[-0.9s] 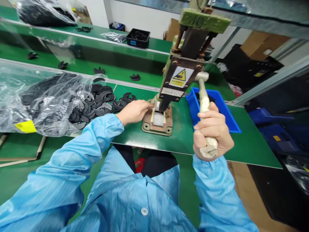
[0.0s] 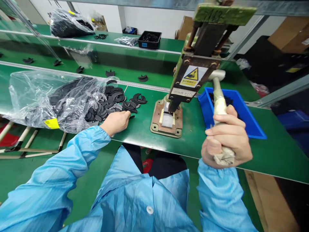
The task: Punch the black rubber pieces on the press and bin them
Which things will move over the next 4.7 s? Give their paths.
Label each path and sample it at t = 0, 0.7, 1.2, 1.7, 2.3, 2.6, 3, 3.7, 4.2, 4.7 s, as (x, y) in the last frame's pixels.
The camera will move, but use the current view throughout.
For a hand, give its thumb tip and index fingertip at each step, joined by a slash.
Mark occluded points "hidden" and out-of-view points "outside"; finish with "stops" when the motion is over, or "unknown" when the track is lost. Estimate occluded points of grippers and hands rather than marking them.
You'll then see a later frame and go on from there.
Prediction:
curved black rubber piece: (131, 117) (152, 112) (165, 112) (166, 111) stops
curved black rubber piece: hidden hidden hidden hidden hidden (140, 97) (137, 87) (160, 109) (163, 106) (163, 108)
left hand: (129, 117)/(128, 118) (152, 116)/(149, 114) (168, 111)/(163, 111) (172, 114)/(166, 111) (139, 94)/(136, 92) (142, 97)/(137, 96) (138, 92)/(137, 89) (163, 112)/(162, 111) (165, 110)/(161, 111) (166, 112)/(159, 113)

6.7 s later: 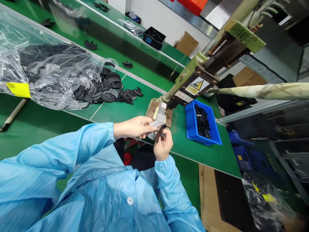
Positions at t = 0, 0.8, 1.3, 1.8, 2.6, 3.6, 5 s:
tape-wrapped press lever: (263, 91) (263, 91) (263, 91) (263, 91) (263, 91) (263, 91) (279, 93)
curved black rubber piece: (160, 133) (154, 136) (146, 100) hidden hidden hidden hidden
curved black rubber piece: (154, 127) (154, 131) (143, 97) hidden hidden hidden hidden
thin black strip: hidden hidden hidden hidden (211, 131) (210, 124) (163, 111)
left hand: (161, 129)/(152, 131) (159, 129)/(154, 125) (149, 94)/(144, 96) (148, 79)/(147, 73) (134, 118)/(133, 115) (137, 116)/(135, 115) (157, 109)/(158, 110)
right hand: (156, 133)/(157, 131) (156, 138)/(156, 136) (178, 138)/(179, 134) (178, 139)/(177, 137) (209, 130)/(208, 129) (206, 123)/(207, 123) outside

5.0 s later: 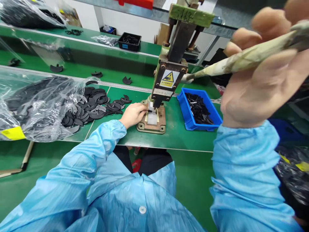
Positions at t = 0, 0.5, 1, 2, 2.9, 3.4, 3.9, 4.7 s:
tape-wrapped press lever: (246, 59) (192, 103) stops
curved black rubber piece: hidden (126, 99) (127, 99) (150, 109) (153, 111) stops
curved black rubber piece: hidden hidden hidden hidden (125, 98) (136, 96) (144, 104) (148, 107)
left hand: (146, 111)/(147, 111) (149, 113)/(151, 113) (126, 102)/(127, 97) (154, 109)/(148, 109) (129, 97)/(124, 96) (137, 101)/(135, 101) (147, 107)/(141, 105) (152, 109)/(146, 109)
right hand: (279, 52)/(282, 11) (189, 125)/(192, 131) (187, 127)/(188, 132) stops

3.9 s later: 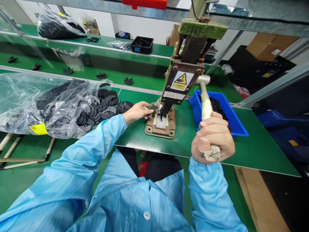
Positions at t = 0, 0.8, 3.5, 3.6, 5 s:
tape-wrapped press lever: (207, 109) (207, 110) (235, 74) stops
curved black rubber piece: (161, 115) (161, 115) (150, 120) (149, 127) (153, 146)
curved black rubber piece: (153, 108) (157, 110) (143, 117) (142, 126) (149, 145)
thin black strip: hidden hidden hidden (157, 137) (161, 146)
left hand: (155, 111)/(150, 108) (161, 113)/(154, 112) (147, 116)/(141, 119) (149, 122)/(142, 125) (151, 138)/(146, 138)
right hand: (200, 137)/(201, 140) (201, 137)/(202, 142) (158, 152)/(161, 141) (162, 140)/(166, 135) (157, 148)/(156, 143)

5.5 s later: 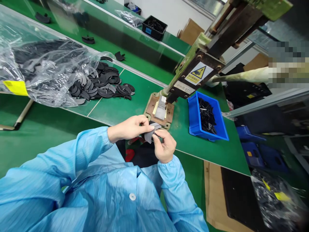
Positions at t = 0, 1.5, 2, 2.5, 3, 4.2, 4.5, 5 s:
tape-wrapped press lever: (261, 74) (261, 74) (261, 74) (261, 74) (261, 74) (261, 74) outside (220, 105)
thin black strip: hidden hidden (204, 119) (220, 116) (153, 124) (162, 105) stops
left hand: (155, 128)/(144, 130) (135, 101)/(134, 93) (138, 105)/(138, 99) (137, 100)/(137, 95) (149, 127)/(153, 117) (159, 105)/(157, 104) (161, 106)/(161, 107) (158, 107)/(161, 105)
right hand: (153, 137)/(153, 133) (193, 129)/(191, 127) (198, 120)/(200, 120) (213, 113)/(215, 114) (162, 125)/(158, 127) (244, 108)/(249, 95) outside (204, 125)/(203, 130)

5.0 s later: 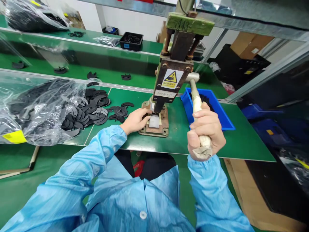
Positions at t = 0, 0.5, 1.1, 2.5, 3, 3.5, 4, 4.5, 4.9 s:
tape-wrapped press lever: (197, 106) (199, 112) (200, 113) (195, 107) (192, 106) (191, 106) (193, 104) (194, 107) (193, 108)
curved black rubber piece: hidden (121, 109) (121, 110) (145, 112) (148, 114) stops
left hand: (149, 117)/(151, 114) (124, 104)/(122, 102) (124, 110)/(125, 108) (152, 110)/(146, 111) (152, 113)/(147, 114) (156, 113)/(151, 112) (157, 115)/(154, 112) (156, 114)/(153, 113) (158, 112)/(154, 112)
right hand: (189, 130)/(192, 135) (194, 135)/(188, 136) (195, 134)/(190, 138) (194, 134)/(190, 135) (193, 134)/(190, 135) (194, 135)/(190, 136) (194, 134)/(192, 135) stops

